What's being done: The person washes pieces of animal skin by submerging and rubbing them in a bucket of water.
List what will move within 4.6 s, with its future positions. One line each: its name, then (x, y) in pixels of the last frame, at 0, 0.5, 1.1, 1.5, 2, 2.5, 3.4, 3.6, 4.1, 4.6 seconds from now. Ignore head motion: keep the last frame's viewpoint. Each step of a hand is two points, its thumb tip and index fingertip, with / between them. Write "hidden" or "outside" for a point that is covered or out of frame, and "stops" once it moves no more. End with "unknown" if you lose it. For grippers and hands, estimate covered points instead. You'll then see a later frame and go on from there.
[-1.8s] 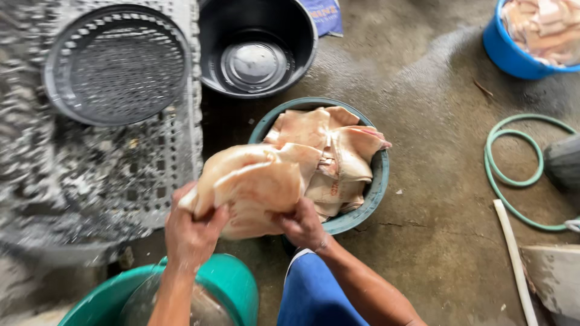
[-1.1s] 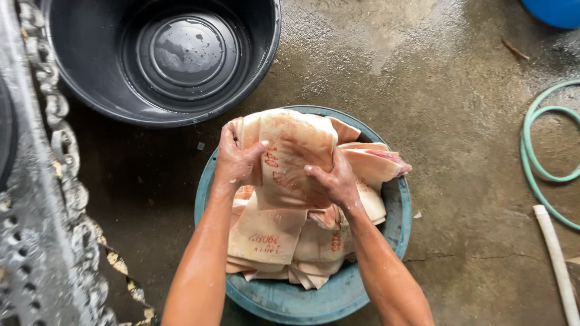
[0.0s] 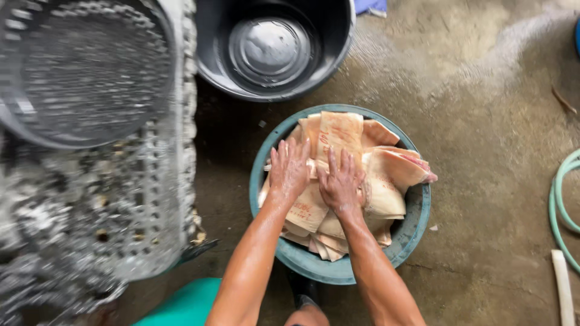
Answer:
left hand: (309, 167)/(307, 138) outside outside outside outside outside outside outside outside outside
right hand: (319, 172)/(332, 150) outside outside outside outside outside (184, 317)/(191, 292) outside outside/(191, 315) (208, 321)/(206, 306)

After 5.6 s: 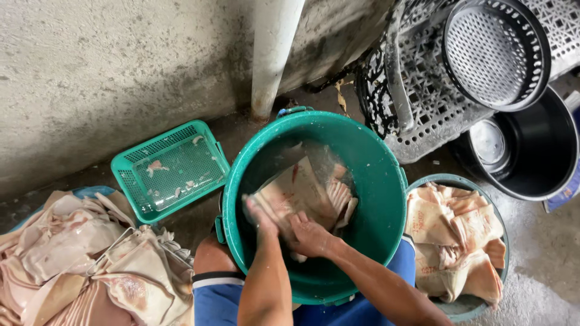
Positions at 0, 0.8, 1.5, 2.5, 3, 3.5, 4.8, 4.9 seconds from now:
stack of red-stamped pig skin sheets: (295, 199) (289, 208) (288, 213) (284, 199) (304, 201) (292, 198) (310, 177) (303, 190)
left hand: (244, 196)/(259, 191) (262, 193)/(262, 197) (256, 192)/(267, 199) (280, 201)/(270, 191) (287, 204)/(273, 196) (262, 188)/(284, 189) (268, 168)/(286, 166) (259, 170)/(286, 165)
right hand: (293, 241)/(293, 222) (291, 205)/(298, 188) (287, 199)/(299, 173) (288, 199)/(293, 187) (326, 188)/(328, 179) (295, 197)/(296, 182) (324, 193)/(320, 163) (304, 211)/(296, 185)

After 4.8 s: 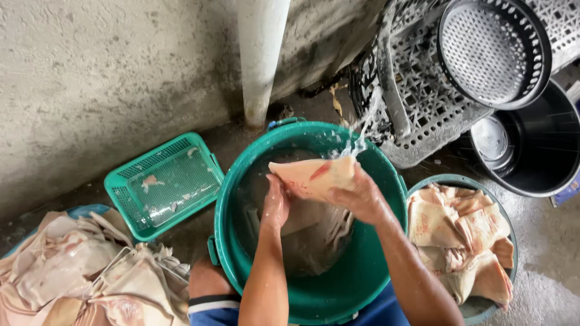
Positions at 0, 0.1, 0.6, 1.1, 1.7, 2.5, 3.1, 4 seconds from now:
stack of red-stamped pig skin sheets: (311, 186) (305, 200) (300, 207) (302, 220) (293, 215) (297, 207) (321, 220) (292, 208)
left hand: (268, 179)/(286, 174) (258, 182)/(286, 173) (265, 214)/(282, 212) (270, 211)/(283, 205) (272, 208)/(283, 204) (273, 188)/(302, 192) (272, 213)/(255, 203) (273, 193)/(269, 194)
right hand: (326, 205)/(319, 172) (306, 223)/(296, 197) (284, 217)/(279, 206) (288, 213)/(287, 202) (284, 217)/(279, 206) (294, 207)/(289, 190) (354, 219)/(362, 202) (308, 185)/(315, 175)

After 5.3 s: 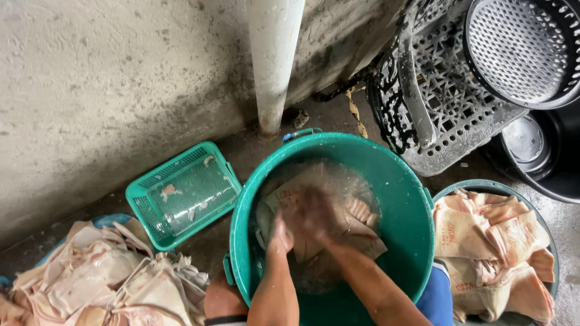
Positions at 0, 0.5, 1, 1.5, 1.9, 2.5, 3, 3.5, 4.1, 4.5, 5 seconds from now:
stack of red-stamped pig skin sheets: (308, 213) (305, 231) (311, 218) (313, 204) (302, 209) (304, 222) (302, 207) (301, 216) (328, 239) (322, 232) (302, 208)
left hand: (283, 209)/(290, 209) (269, 216)/(284, 213) (289, 210)/(295, 213) (270, 198)/(296, 193) (266, 216)/(278, 205) (270, 219)/(283, 208) (268, 215)/(281, 206) (275, 206)/(263, 203) (278, 211)/(262, 205) (305, 199)/(304, 193) (295, 197)/(275, 188)
right hand: (296, 213)/(298, 197) (296, 223)/(295, 212) (316, 205)/(317, 198) (323, 224)/(316, 213) (303, 206)/(306, 198) (295, 214)/(297, 207) (304, 214)/(305, 205) (329, 218)/(327, 204) (372, 251)/(372, 238) (343, 249)/(332, 217) (311, 210)/(312, 186)

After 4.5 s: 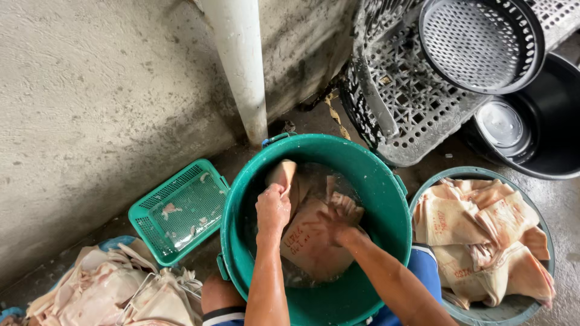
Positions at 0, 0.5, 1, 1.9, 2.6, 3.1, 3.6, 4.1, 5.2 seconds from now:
stack of red-stamped pig skin sheets: (306, 226) (290, 207) (288, 209) (302, 196) (292, 220) (302, 208) (305, 205) (289, 204) (300, 215)
left hand: (284, 195)/(282, 190) (281, 197)/(262, 192) (268, 205)/(279, 207) (277, 187)/(287, 192) (262, 216)/(274, 218) (266, 207)/(280, 209) (289, 210)/(285, 204) (253, 215)/(268, 208) (272, 215)/(285, 211)
right hand: (331, 242)/(319, 214) (299, 209)/(298, 187) (285, 208)/(289, 183) (315, 179)/(317, 169) (292, 206)/(296, 194) (280, 216)/(278, 207) (317, 186)/(320, 179) (280, 211)/(279, 199) (282, 205)/(288, 189)

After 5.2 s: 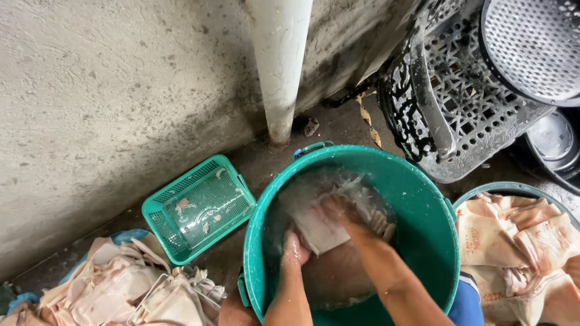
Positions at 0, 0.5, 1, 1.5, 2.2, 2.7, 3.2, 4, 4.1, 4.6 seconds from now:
stack of red-stamped pig skin sheets: (323, 224) (330, 223) (324, 214) (322, 238) (366, 223) (361, 242) (364, 241) (360, 234) stops
left hand: (292, 220)/(305, 216) (290, 213)/(304, 208) (291, 229)/(290, 225) (299, 234)/(299, 230) (347, 248)/(338, 226) (329, 264)/(324, 254) (326, 254)/(319, 241) (328, 250)/(310, 235) stops
right hand: (305, 212)/(312, 195) (295, 219)/(298, 198) (338, 214)/(329, 202) (339, 239)/(358, 206) (397, 242)/(397, 220) (377, 254)/(380, 239) (380, 251)/(380, 236) stops

